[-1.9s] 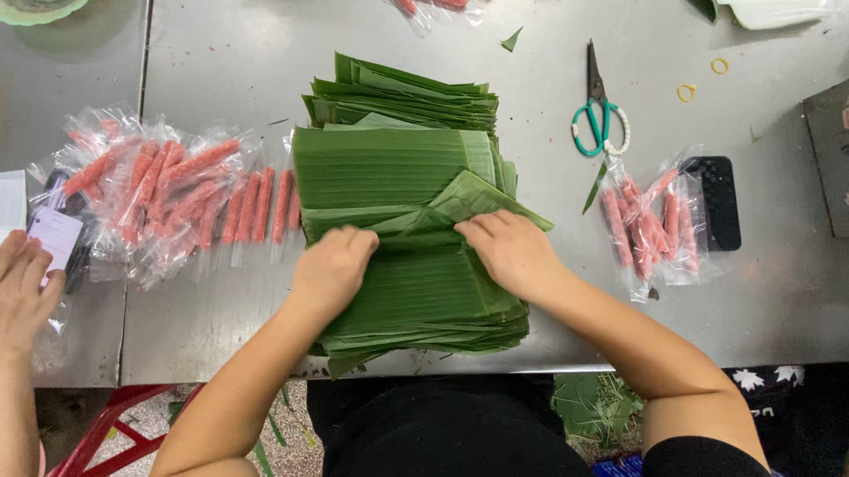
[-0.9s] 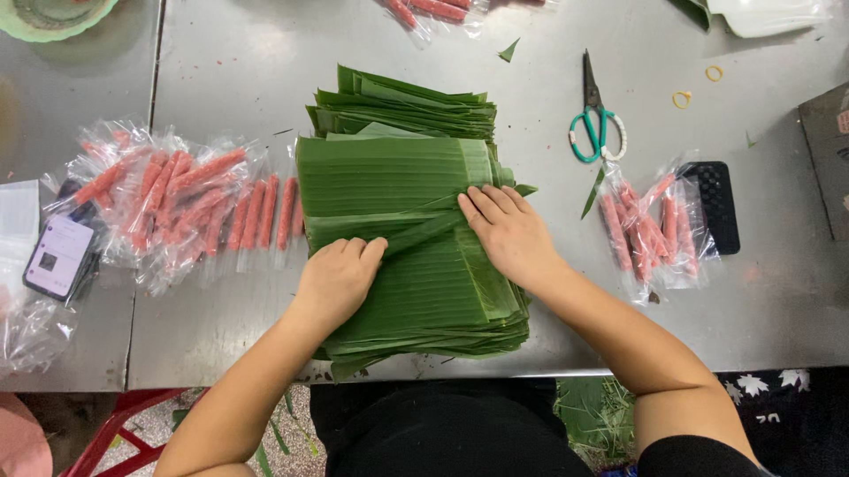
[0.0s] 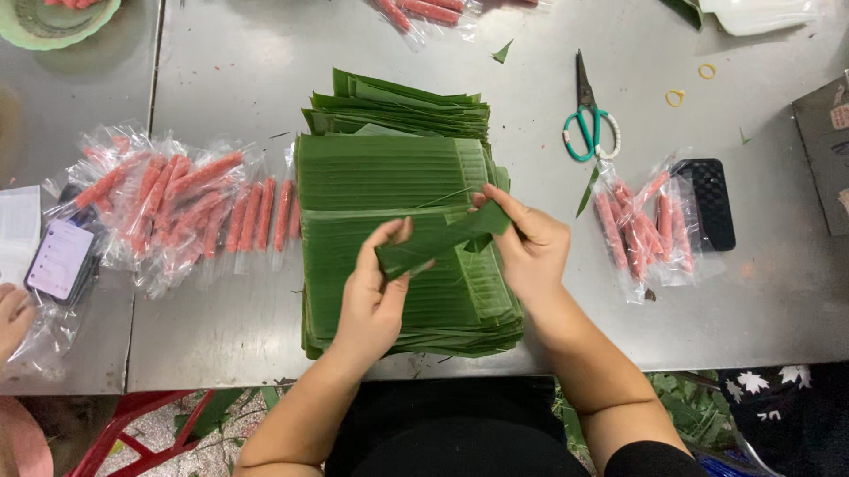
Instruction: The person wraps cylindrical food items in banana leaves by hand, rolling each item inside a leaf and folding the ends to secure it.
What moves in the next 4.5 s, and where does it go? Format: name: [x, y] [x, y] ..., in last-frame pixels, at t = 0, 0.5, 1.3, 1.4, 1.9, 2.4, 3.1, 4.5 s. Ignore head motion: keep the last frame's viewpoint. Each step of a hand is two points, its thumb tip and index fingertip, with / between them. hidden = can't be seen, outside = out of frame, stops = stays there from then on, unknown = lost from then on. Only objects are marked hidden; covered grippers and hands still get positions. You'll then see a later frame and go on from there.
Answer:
rolled banana leaf parcel: [442, 238] [473, 249] hidden hidden hidden hidden hidden hidden
small dark banana leaf: [411, 285] [411, 285] [411, 285] [411, 285] [396, 233] [255, 220] [372, 233] [413, 258]
pale banana leaf wrapper: hidden hidden hidden hidden hidden [407, 258] [461, 231] [455, 237]
left hand: [406, 265]/[397, 218] [444, 279]/[449, 234] [411, 324]/[412, 277] [408, 315]/[409, 279] [394, 300]/[413, 281] [282, 275]/[295, 289] [348, 291]/[358, 263] [392, 290]/[397, 278]
right hand: [493, 214]/[487, 187] [532, 224]/[505, 199] [846, 135]/outside [828, 142]/[846, 125] [484, 294]/[475, 255] [439, 328]/[422, 296] [595, 196]/[588, 188] [454, 283]/[446, 267]

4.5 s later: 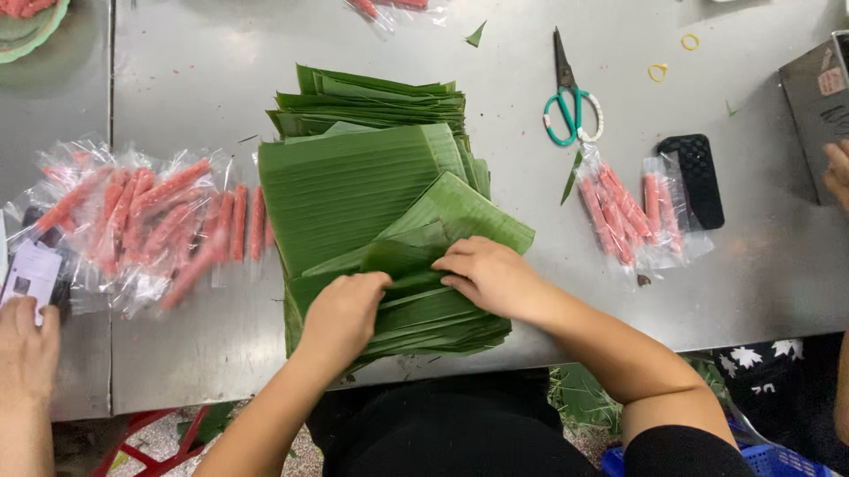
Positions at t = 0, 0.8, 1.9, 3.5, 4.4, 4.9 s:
pale banana leaf wrapper: [444, 236] [416, 247] [405, 236] hidden hidden hidden
broad dark banana leaf: [356, 192] [356, 192] [356, 192] [356, 192] [407, 221] [631, 51]
left hand: [383, 293]/[388, 280] [357, 272]/[354, 269] [363, 262]/[352, 220] [408, 326]/[406, 281] [414, 285]/[415, 249] [404, 254]/[386, 221]
right hand: [445, 283]/[437, 266] [458, 249]/[443, 229] [462, 223]/[456, 192] outside [491, 169]/[484, 160] [687, 111]/[681, 106]

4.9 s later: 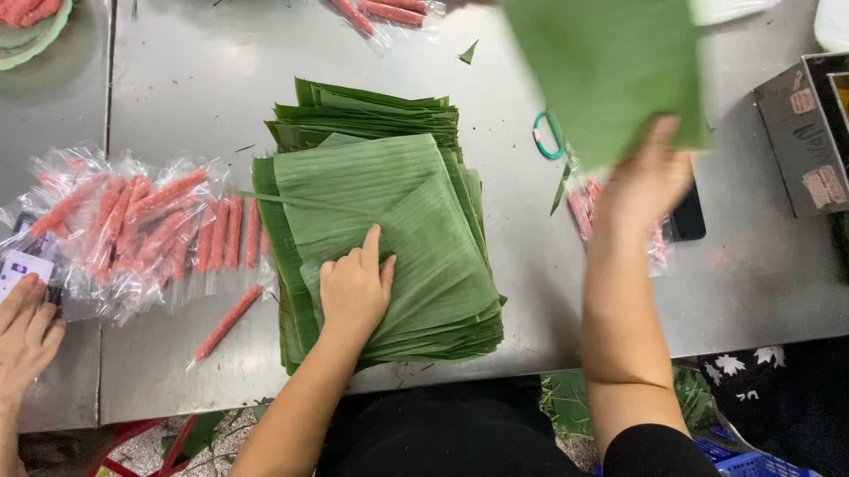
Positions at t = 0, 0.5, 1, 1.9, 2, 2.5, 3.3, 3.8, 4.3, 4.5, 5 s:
broad dark banana leaf: [610, 66] [364, 243] [189, 223] [348, 270] [353, 272] [380, 273] [400, 269] hidden hidden hidden hidden
pale banana leaf wrapper: [411, 265] [411, 265] [411, 265] [411, 265] [411, 265] [411, 265] [433, 248] [415, 249] [416, 255] [413, 252] [411, 231]
plastic-wrapped pink sausage: hidden hidden hidden [594, 233] [593, 243] [423, 295] hidden hidden hidden hidden hidden
thin torn leaf strip: hidden [538, 218] [578, 405] hidden hidden hidden hidden hidden hidden hidden hidden
left hand: [394, 260]/[376, 227] [366, 257]/[367, 227] [216, 261]/[197, 245] [377, 302]/[376, 286] [379, 313]/[380, 289] [403, 315]/[414, 298] [376, 291]/[369, 286] [371, 286]/[369, 268] [365, 280]/[363, 274] [362, 276]/[361, 264] [359, 257]/[353, 240]
right hand: [664, 123]/[659, 119] [465, 331]/[449, 297] [618, 343]/[611, 350] [597, 256]/[613, 256] [597, 259]/[612, 257] [456, 316]/[446, 283] [448, 283]/[439, 267] [460, 264]/[446, 240] [457, 255]/[449, 229] [457, 251]/[447, 225] [458, 232]/[455, 197]

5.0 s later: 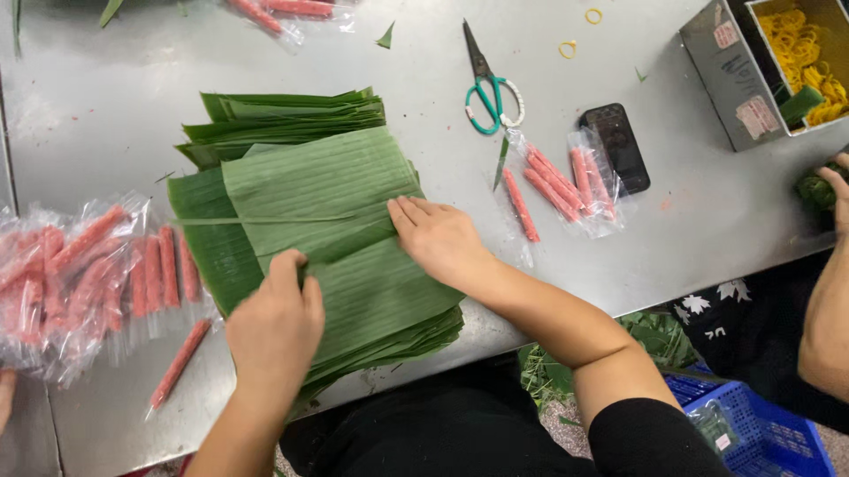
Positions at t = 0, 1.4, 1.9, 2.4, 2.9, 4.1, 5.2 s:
broad pale banana leaf: [332, 209] [332, 209] [332, 209] [332, 209] [336, 237] [376, 189] [310, 275]
pale banana leaf wrapper: hidden hidden hidden hidden hidden [345, 301] [423, 249]
bunch of plastic-wrapped pink sausages: [557, 188] [557, 188] [548, 186] [462, 210] [469, 219] stops
left hand: [303, 279]/[294, 263] [356, 317]/[356, 294] [354, 314]/[355, 294] [376, 339]/[370, 299] [376, 344]/[357, 301] [291, 318]/[295, 305] [301, 310]/[306, 296]

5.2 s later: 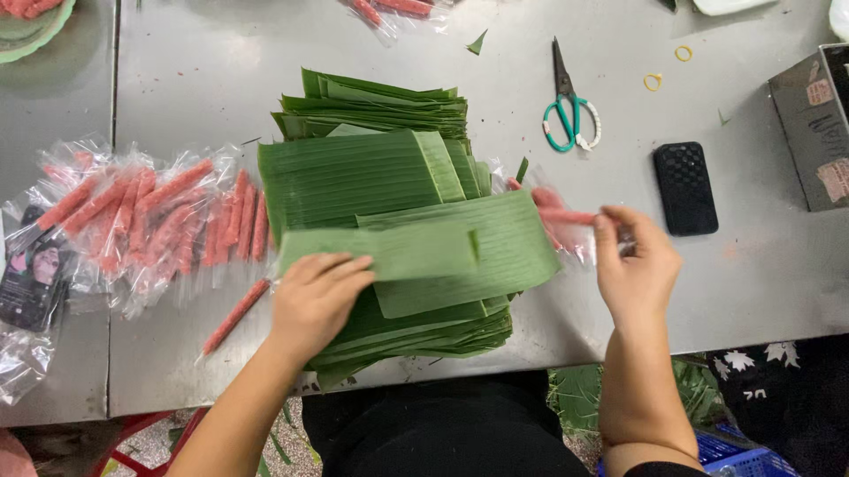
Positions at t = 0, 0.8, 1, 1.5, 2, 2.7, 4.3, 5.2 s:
broad pale banana leaf: [382, 252] [417, 295] [416, 285] [414, 259] hidden hidden hidden hidden
pale banana leaf wrapper: [484, 249] [457, 234] [468, 230] [464, 238] [450, 247] [440, 251] [464, 233] hidden
plastic-wrapped pink sausage: [568, 217] [435, 285] hidden hidden hidden hidden hidden hidden
left hand: [357, 285]/[366, 272] [400, 292]/[406, 285] [411, 265]/[397, 247] [398, 288]/[412, 266] [397, 279]/[390, 267] [385, 280]/[377, 273] [445, 269]/[419, 217] [431, 336]/[424, 269]
right hand: [596, 220]/[605, 211] [460, 298]/[454, 278] [453, 278]/[450, 263] [449, 289]/[443, 268] [463, 277]/[462, 259] [479, 263]/[467, 241] [496, 239]/[508, 191] unknown

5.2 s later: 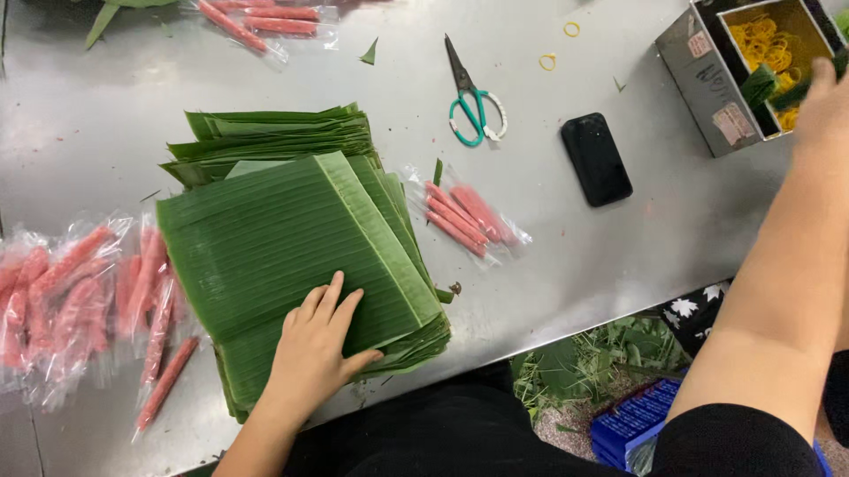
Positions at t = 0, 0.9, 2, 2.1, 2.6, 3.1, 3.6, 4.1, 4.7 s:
large dark banana leaf: [299, 258] [289, 260] [483, 128] [343, 196] [275, 287] [250, 257] [275, 269] [291, 309] [323, 297]
pale banana leaf wrapper: hidden hidden [235, 299] [260, 288] [279, 256] [279, 256] [279, 256] [289, 272] [305, 270]
plastic-wrapped pink sausage: hidden hidden [445, 243] [445, 243] [445, 243] [445, 243] [449, 237] [331, 301] hidden
left hand: [378, 354]/[356, 290] [357, 313]/[333, 278] [350, 310]/[334, 269] [379, 316]/[352, 262] [241, 275]/[266, 256] [263, 269]/[265, 235] [296, 305]/[298, 283] [342, 334]/[343, 316] [324, 322]/[322, 306]

